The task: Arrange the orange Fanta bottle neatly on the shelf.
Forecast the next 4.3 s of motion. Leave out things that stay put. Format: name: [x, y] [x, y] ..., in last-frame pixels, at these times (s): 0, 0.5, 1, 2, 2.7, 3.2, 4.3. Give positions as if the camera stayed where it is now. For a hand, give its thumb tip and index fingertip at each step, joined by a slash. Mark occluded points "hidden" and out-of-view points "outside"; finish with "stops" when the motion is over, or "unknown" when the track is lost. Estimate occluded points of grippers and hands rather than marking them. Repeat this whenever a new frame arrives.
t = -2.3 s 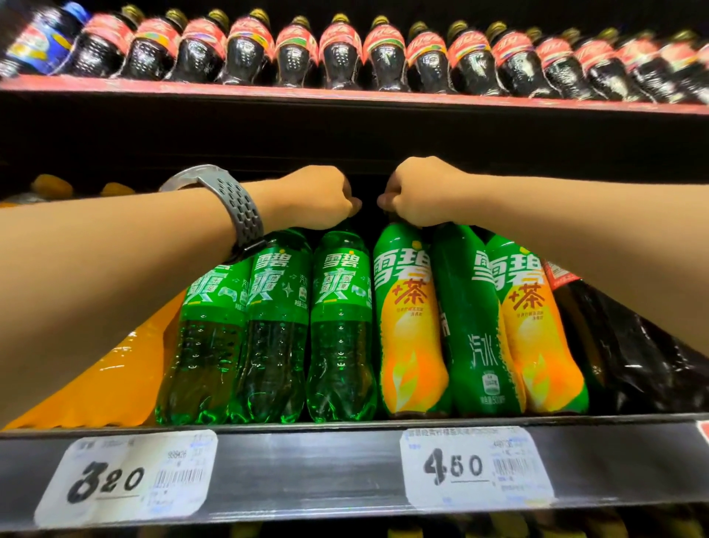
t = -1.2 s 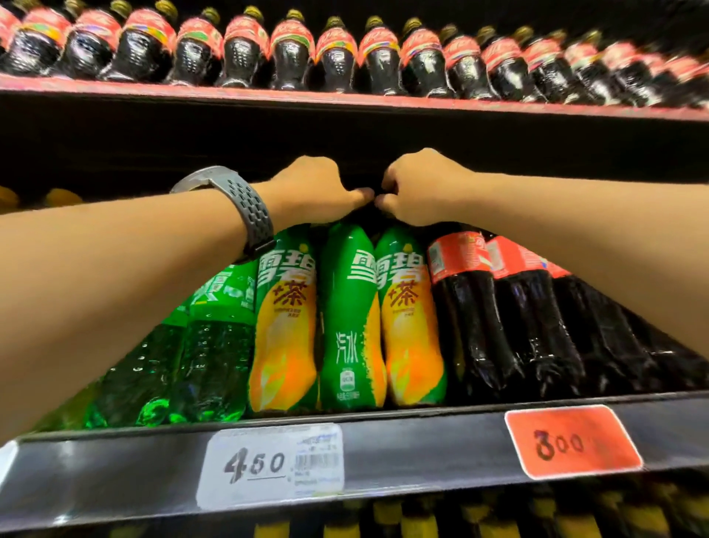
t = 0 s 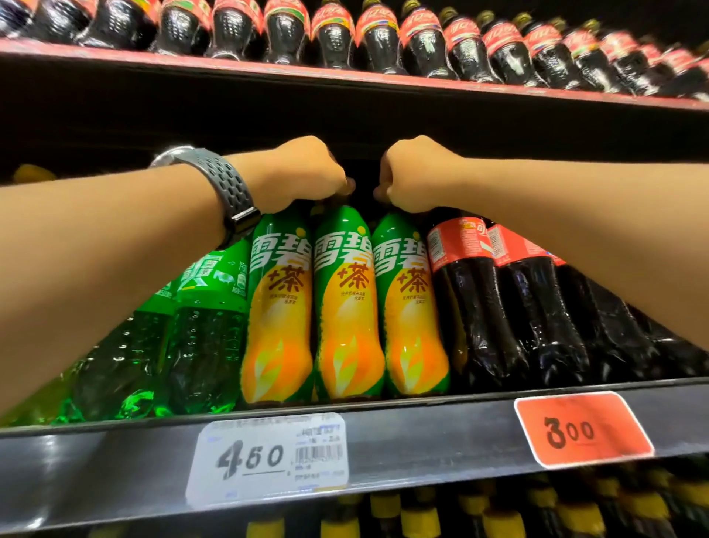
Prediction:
green and yellow Sprite tea bottle: [347, 302] [345, 304] [349, 306] [369, 319] stops
green and yellow Sprite tea bottle: [409, 303] [414, 302] [416, 302] [475, 341] stops
Coca-Cola bottle with red label: [474, 300] [474, 300] [474, 300] [474, 300] [476, 291] [483, 290] [497, 309]
Coca-Cola bottle with red label: [537, 302] [537, 302] [537, 302] [537, 302] [531, 289] [534, 289] [540, 298]
left hand: [358, 183]/[342, 188] [355, 189]/[338, 194] [355, 186]/[337, 192] [440, 162]/[420, 172] [468, 185]/[439, 191] [474, 178]/[440, 187] [511, 160]/[504, 162]
right hand: [372, 192]/[387, 180] [384, 187]/[390, 182] [379, 182]/[385, 182] [451, 159]/[466, 164] [483, 181]/[477, 181] [480, 178]/[482, 183] [554, 166]/[546, 167]

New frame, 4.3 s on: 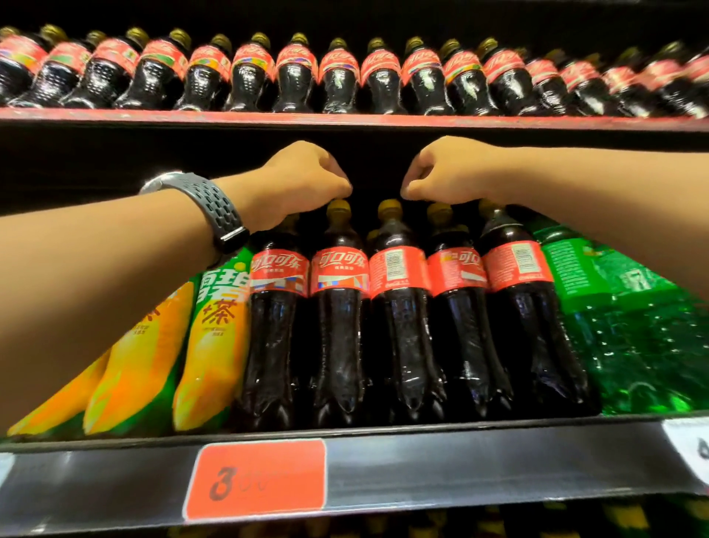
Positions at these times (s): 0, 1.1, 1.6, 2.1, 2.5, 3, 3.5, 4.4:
Coca-Cola bottle with red label: [532, 311] [532, 311] [532, 311] [532, 311] [532, 311] [532, 311] [532, 311] [509, 313]
left hand: [351, 187]/[350, 188] [414, 208]/[387, 210] [408, 201]/[388, 215] [417, 211]/[383, 202] [406, 206]/[385, 203] [402, 201]/[389, 201] [489, 190]/[477, 209] [499, 194]/[480, 209]
right hand: [400, 192]/[403, 191] [428, 207]/[434, 209] [421, 213]/[443, 215] [422, 211]/[432, 216] [421, 210]/[434, 215] [425, 200]/[437, 207] [523, 197]/[514, 197] [515, 201]/[526, 200]

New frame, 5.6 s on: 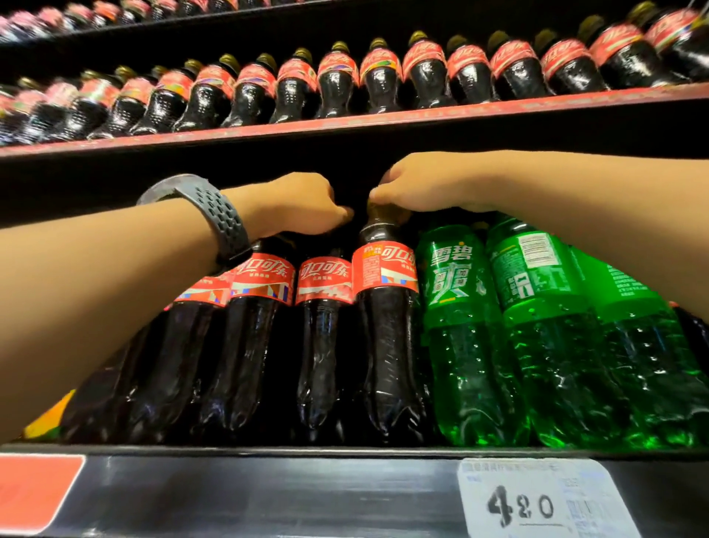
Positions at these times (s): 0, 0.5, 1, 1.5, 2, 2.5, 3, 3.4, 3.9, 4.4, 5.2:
Coca-Cola bottle with red label: [325, 335] [321, 337] [320, 333] [320, 333] [318, 335] [325, 351] [325, 351] [325, 351] [325, 351] hidden hidden
Coca-Cola bottle with red label: [389, 324] [389, 327] [391, 322] [390, 324] [390, 326] [398, 342] stops
left hand: [352, 212]/[331, 224] [354, 217]/[334, 222] [354, 203]/[329, 218] [356, 208]/[329, 223] [348, 202]/[329, 223] [384, 182]/[363, 188] [451, 202]/[427, 210] [456, 207]/[431, 211] [502, 172]/[483, 186] [538, 193]/[494, 188] [529, 193]/[505, 198]
right hand: [368, 196]/[377, 211] [354, 207]/[374, 211] [360, 203]/[385, 208] [352, 199]/[379, 203] [361, 200]/[374, 202] [473, 172]/[476, 171] [487, 182]/[504, 193] [480, 190]/[498, 192] [481, 187]/[514, 199] [555, 198]/[554, 203] [541, 197]/[552, 200]

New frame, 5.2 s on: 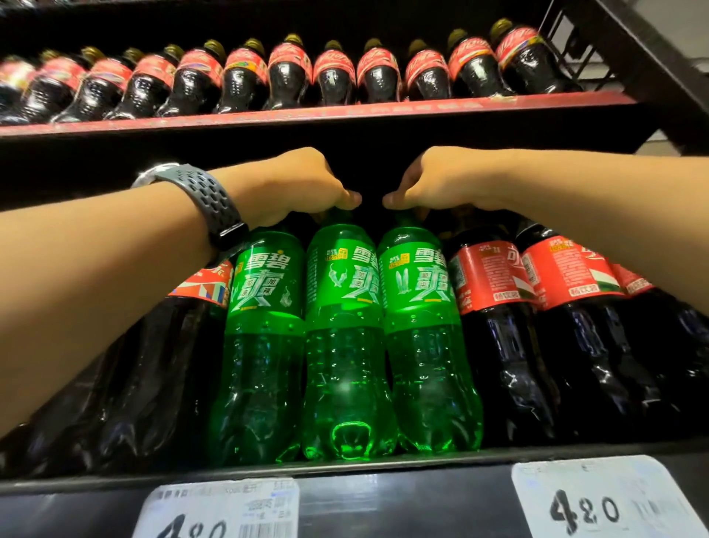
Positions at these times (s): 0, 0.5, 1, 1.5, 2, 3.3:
left hand: [365, 199]/[344, 203] [365, 197]/[342, 202] [364, 187]/[340, 202] [304, 216]/[286, 204] [393, 178]/[390, 177] [483, 201]/[465, 207]
right hand: [380, 203]/[398, 206] [383, 202]/[398, 204] [386, 203]/[400, 206] [385, 201]/[402, 204] [463, 179]/[469, 179] [507, 199]/[519, 189]

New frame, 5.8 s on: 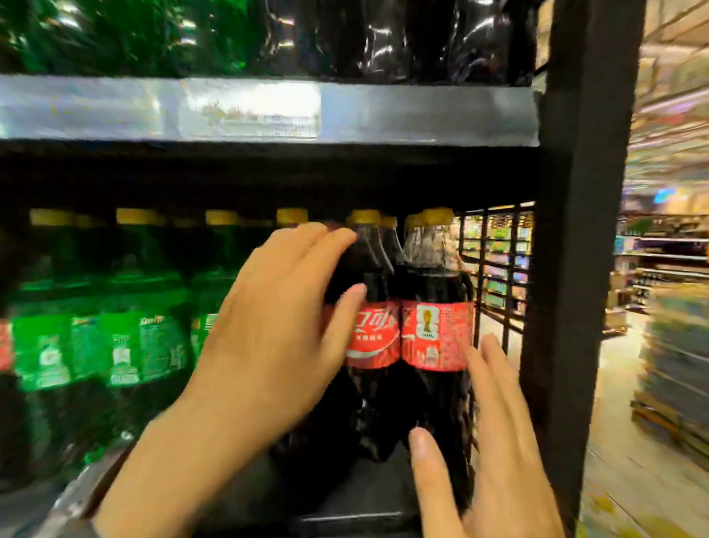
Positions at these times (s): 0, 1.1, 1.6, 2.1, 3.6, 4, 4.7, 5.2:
Coca-Cola bottle with red label: [301, 438] [301, 438] [301, 438] [301, 438] [289, 342] [294, 341] stops
green Sprite bottle: [213, 322] [213, 322] [213, 322] [213, 322] [213, 338] [215, 339] [219, 341] [221, 343]
left hand: [365, 281]/[354, 235] [459, 218]/[454, 213] [456, 217]/[455, 217] [397, 193]/[404, 162] [242, 223]/[246, 227] [239, 221]/[250, 220] [237, 235]/[249, 224] [235, 244]/[244, 231]
right hand: [404, 422]/[457, 334] [387, 442]/[446, 377] unknown

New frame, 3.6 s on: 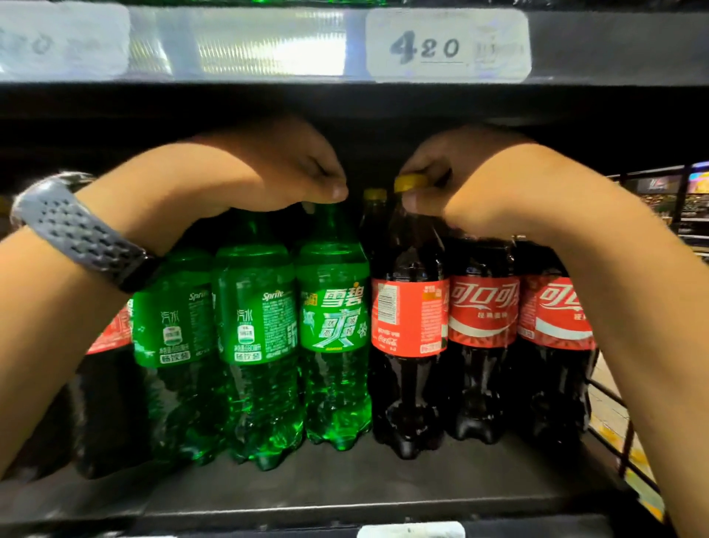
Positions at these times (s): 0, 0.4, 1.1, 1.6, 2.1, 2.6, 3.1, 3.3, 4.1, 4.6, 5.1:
left hand: [347, 193]/[347, 198] [348, 191]/[355, 189] [353, 204]/[356, 193] [360, 213]/[354, 201] [438, 203]/[421, 208] [445, 198]/[434, 179] [271, 185]/[283, 177] [263, 194]/[273, 183] [169, 177]/[182, 186] [175, 196]/[196, 194] [183, 196]/[191, 188]
right hand: [398, 201]/[393, 190] [387, 201]/[396, 189] [379, 195]/[406, 200] [377, 192]/[409, 196] [453, 197]/[470, 184] [451, 186]/[469, 180] [277, 184]/[283, 164] [272, 188]/[277, 169] [192, 191]/[263, 178] [198, 194]/[265, 186] [206, 196]/[255, 180]

